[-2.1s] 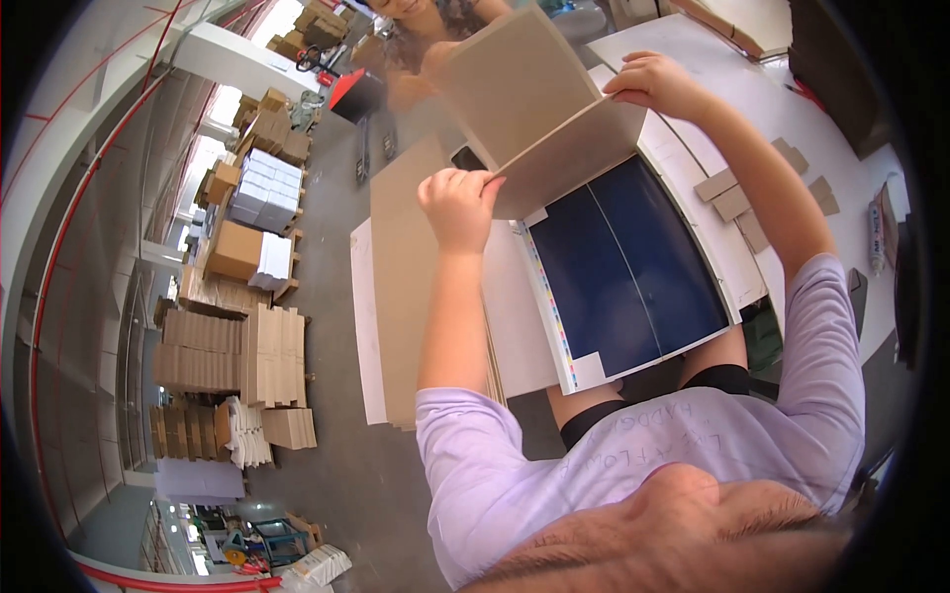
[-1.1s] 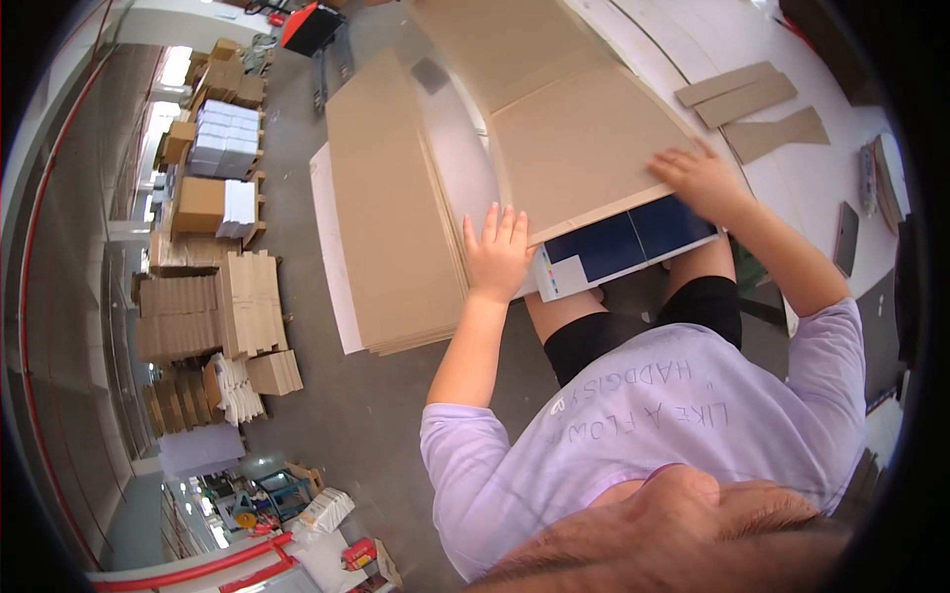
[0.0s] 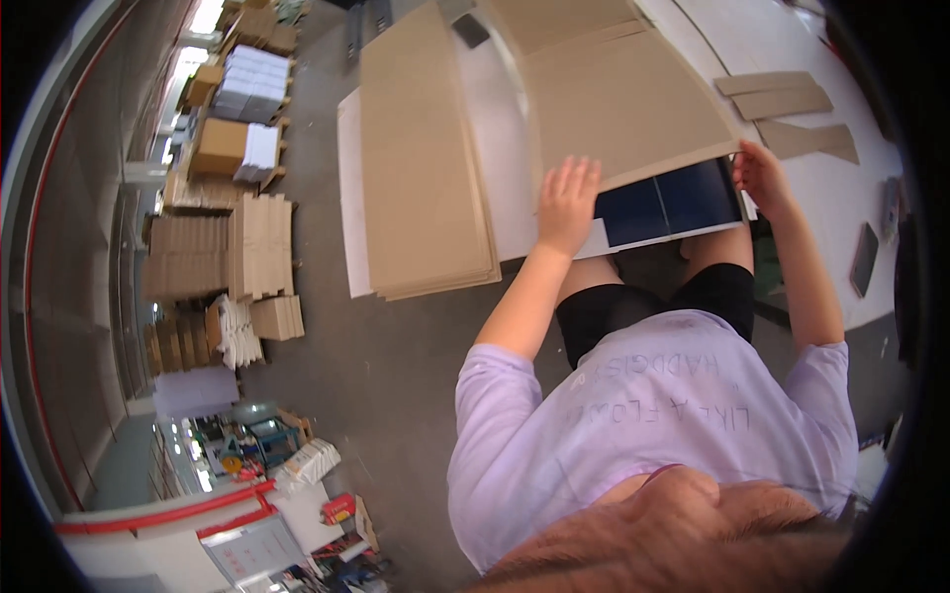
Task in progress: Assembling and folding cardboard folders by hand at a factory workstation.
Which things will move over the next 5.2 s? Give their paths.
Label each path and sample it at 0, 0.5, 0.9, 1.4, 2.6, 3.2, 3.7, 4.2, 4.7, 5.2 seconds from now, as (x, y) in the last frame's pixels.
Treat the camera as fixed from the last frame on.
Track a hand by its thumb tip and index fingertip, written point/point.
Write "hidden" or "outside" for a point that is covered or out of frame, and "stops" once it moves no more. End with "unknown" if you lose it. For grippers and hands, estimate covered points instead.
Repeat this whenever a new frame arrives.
brown cardboard folder: (601, 62) (432, 74) (407, 150) (414, 159) (418, 152) (423, 168) (426, 164) (430, 163) (426, 163) (419, 146)
left hand: (590, 184)/(593, 169) (397, 121)/(404, 128) (422, 259)/(426, 246) (433, 259)/(440, 252) (388, 269)/(403, 271) (389, 282)/(401, 285) (393, 286)/(405, 293) (394, 283)/(407, 291) (389, 279)/(401, 288) (491, 206)/(461, 189)
right hand: (744, 138)/(740, 160) (786, 135)/(767, 132) (772, 159)/(758, 152) (782, 182)/(771, 174) (437, 165)/(422, 154) (398, 110)/(403, 104) (398, 115)/(401, 104) (424, 106)/(411, 91) (690, 196)/(675, 175) (758, 279)/(752, 262)

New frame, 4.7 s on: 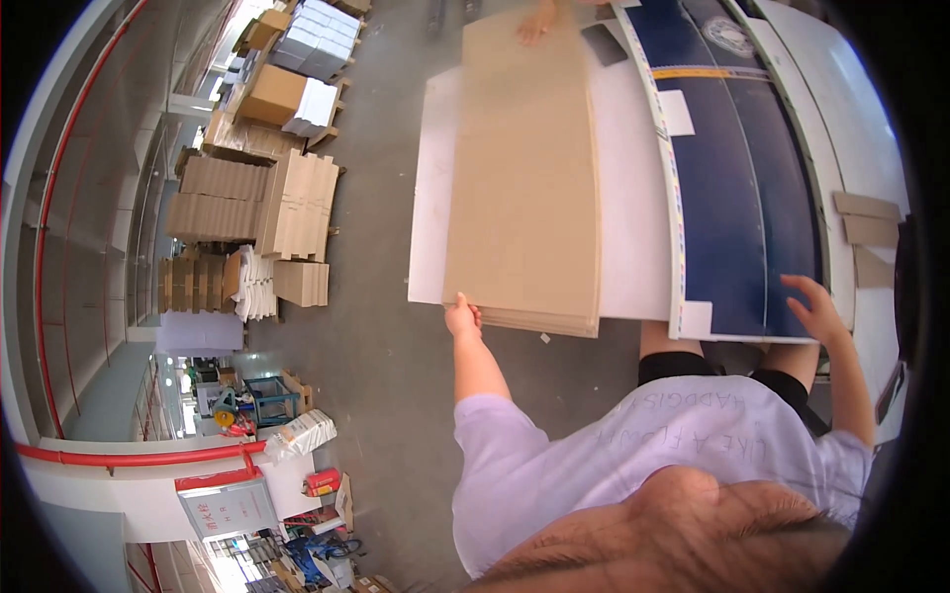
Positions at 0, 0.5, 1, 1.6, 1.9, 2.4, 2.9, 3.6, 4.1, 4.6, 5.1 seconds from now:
brown cardboard folder: hidden hidden (840, 134) (840, 134) (840, 134) (854, 150) (854, 127) (852, 104) (758, 132) (756, 159) (755, 166)
left hand: (458, 291)/(469, 304) (597, 246)/(568, 218) (582, 165)/(552, 148) (620, 191)/(617, 156) (623, 262)/(631, 242) (810, 259)/(808, 253) (842, 207)/(838, 198) (852, 207)/(848, 190) (669, 268)/(671, 253) (678, 292)/(679, 257) (705, 272)/(707, 241)
right hand: (793, 305)/(786, 280) (814, 391)/(814, 373) (810, 382)/(807, 372) (815, 352)/(812, 346) (863, 299)/(857, 297) (859, 251)/(855, 252) unknown

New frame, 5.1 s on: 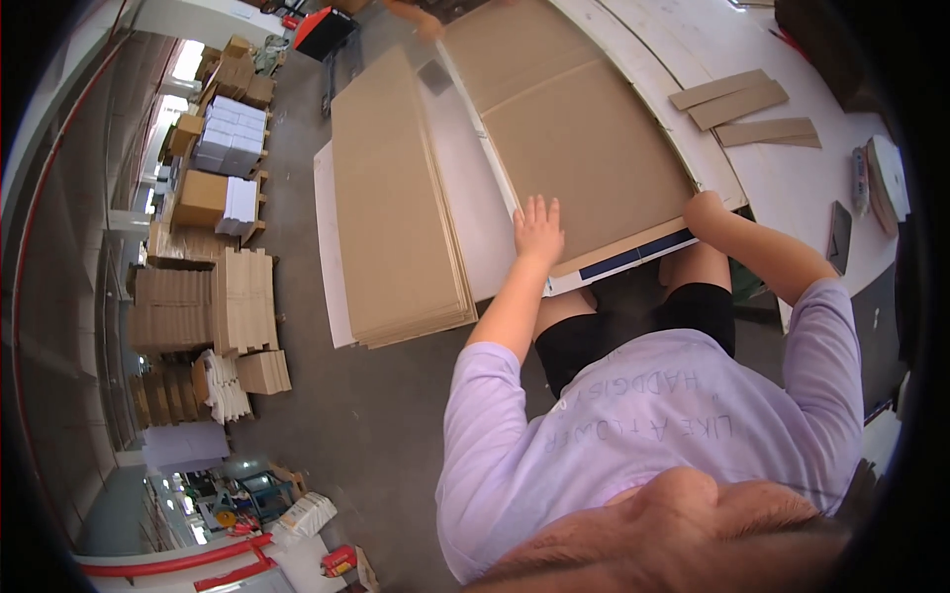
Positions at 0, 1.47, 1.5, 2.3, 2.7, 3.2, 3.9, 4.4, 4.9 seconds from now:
brown cardboard folder: (564, 119) (551, 118) (552, 118) (563, 116) (558, 110) (548, 91) (540, 88) (535, 86) (509, 53)
left hand: (559, 230)/(550, 203) (540, 240)/(510, 218) (538, 241)/(508, 220) (566, 283)/(559, 248) (532, 263)/(534, 240) (487, 224)/(481, 220) (460, 200)/(448, 203) (451, 170)/(448, 171) (430, 121)/(421, 114)
right hand: (701, 224)/(699, 222) (668, 190)/(662, 153) (665, 190)/(660, 153) (635, 253)/(636, 244) (637, 228)/(636, 218) (701, 150)/(700, 142) (699, 111)/(702, 107) (701, 79)/(698, 76) (504, 88)/(494, 72)

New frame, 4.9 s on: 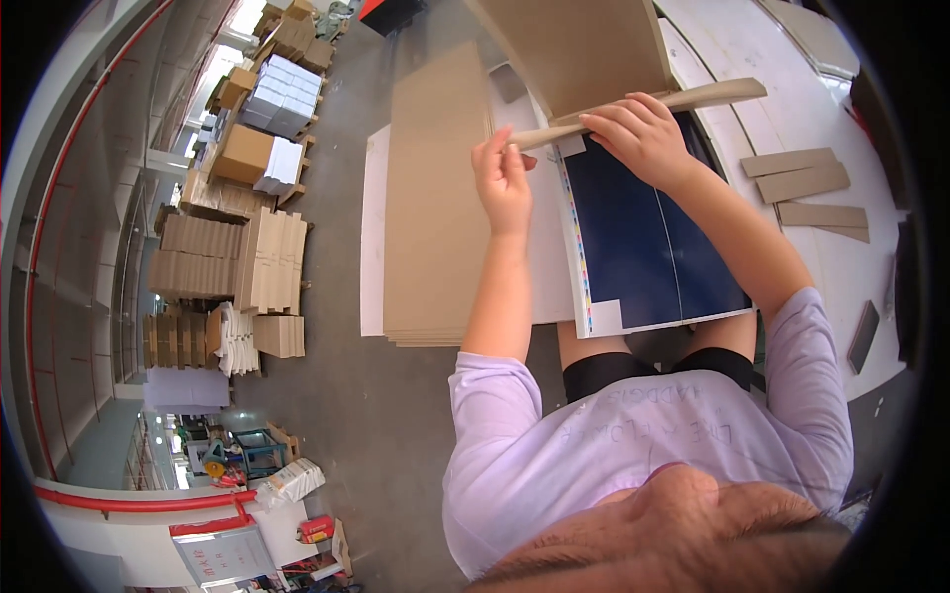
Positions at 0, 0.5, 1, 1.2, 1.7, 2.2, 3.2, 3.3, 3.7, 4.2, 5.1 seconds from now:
brown cardboard folder: (597, 82) (596, 58) (594, 75) (595, 60) (627, 96) (627, 129) (618, 135) (621, 136) (628, 137) (628, 126) (417, 201)
left hand: (513, 148)/(504, 138) (514, 105)/(498, 105) (534, 96)/(512, 98) (628, 98)/(625, 85) (651, 162)/(651, 156) (589, 239)/(588, 225) (540, 254)/(526, 241) (557, 249)/(550, 236) (538, 265)/(533, 256) (653, 251)/(662, 233) (407, 328)/(414, 315)
right hand: (597, 135)/(592, 116) (574, 107)/(583, 95) (651, 86)/(651, 70) (651, 89)/(652, 73) (749, 156)/(736, 125) (685, 229)/(673, 213) (692, 231)/(681, 218) (694, 234)/(684, 221) (722, 253)/(709, 237) (790, 227)/(790, 202) (743, 261)/(746, 225)

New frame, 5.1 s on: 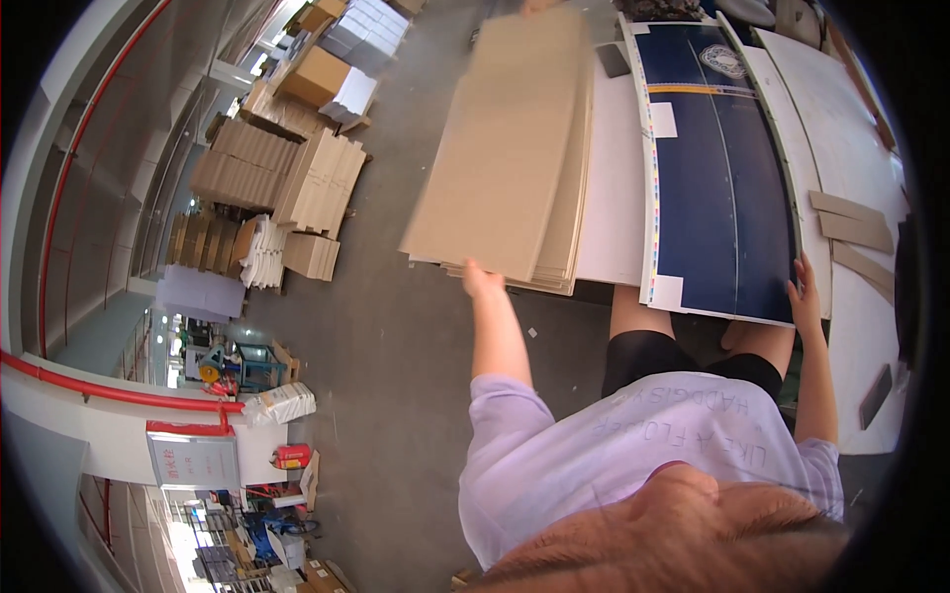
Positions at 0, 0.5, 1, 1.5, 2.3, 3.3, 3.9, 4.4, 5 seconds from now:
brown cardboard folder: (505, 141) (524, 142) (529, 161) (523, 150) (521, 161) (517, 150) (518, 85) (527, 88) (525, 147)
left hand: (465, 258)/(474, 247) (509, 251)/(507, 249) (505, 242)/(483, 239) (567, 321)/(549, 316) (556, 276)/(557, 260) (522, 243)/(528, 229) (484, 101)/(487, 91) (485, 123)/(486, 122) (480, 311)/(468, 291)
right hand: (793, 285)/(803, 252) (790, 287)/(792, 261) (792, 291)/(791, 272) (832, 311)/(836, 295) (827, 308)/(828, 298) (838, 280)/(838, 268) (506, 95)/(505, 74) (515, 115)/(522, 111) (811, 208)/(804, 170)

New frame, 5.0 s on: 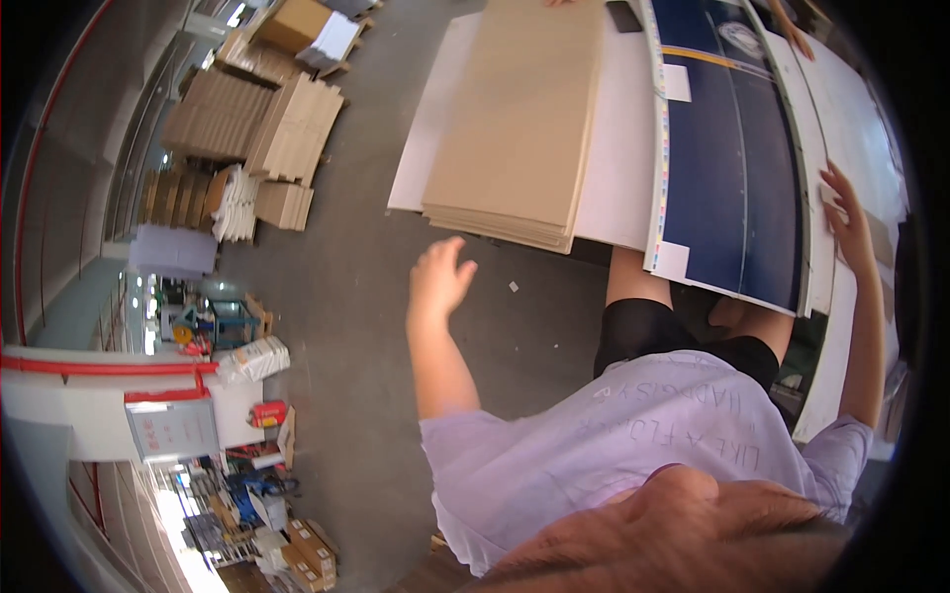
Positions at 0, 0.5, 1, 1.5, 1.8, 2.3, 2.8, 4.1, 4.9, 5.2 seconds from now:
brown cardboard folder: hidden hidden hidden hidden hidden (846, 132) (845, 121) (738, 140) stops
left hand: (471, 266)/(458, 243) (622, 200)/(603, 181) (642, 237)/(628, 198) (644, 239)/(631, 199) (638, 231)/(626, 199) (746, 197)/(738, 169) (858, 191)/(851, 175) (651, 232)/(655, 221) (652, 226)/(638, 189) (658, 229)/(646, 193)
right hand: (831, 206)/(829, 167) (807, 323)/(820, 298) (814, 328)/(825, 303) (834, 303)/(840, 294) (865, 275)/(851, 249) (860, 259)/(847, 248) (881, 235)/(879, 234) (791, 275)/(788, 260) (793, 263)/(808, 234) (796, 266)/(808, 237)

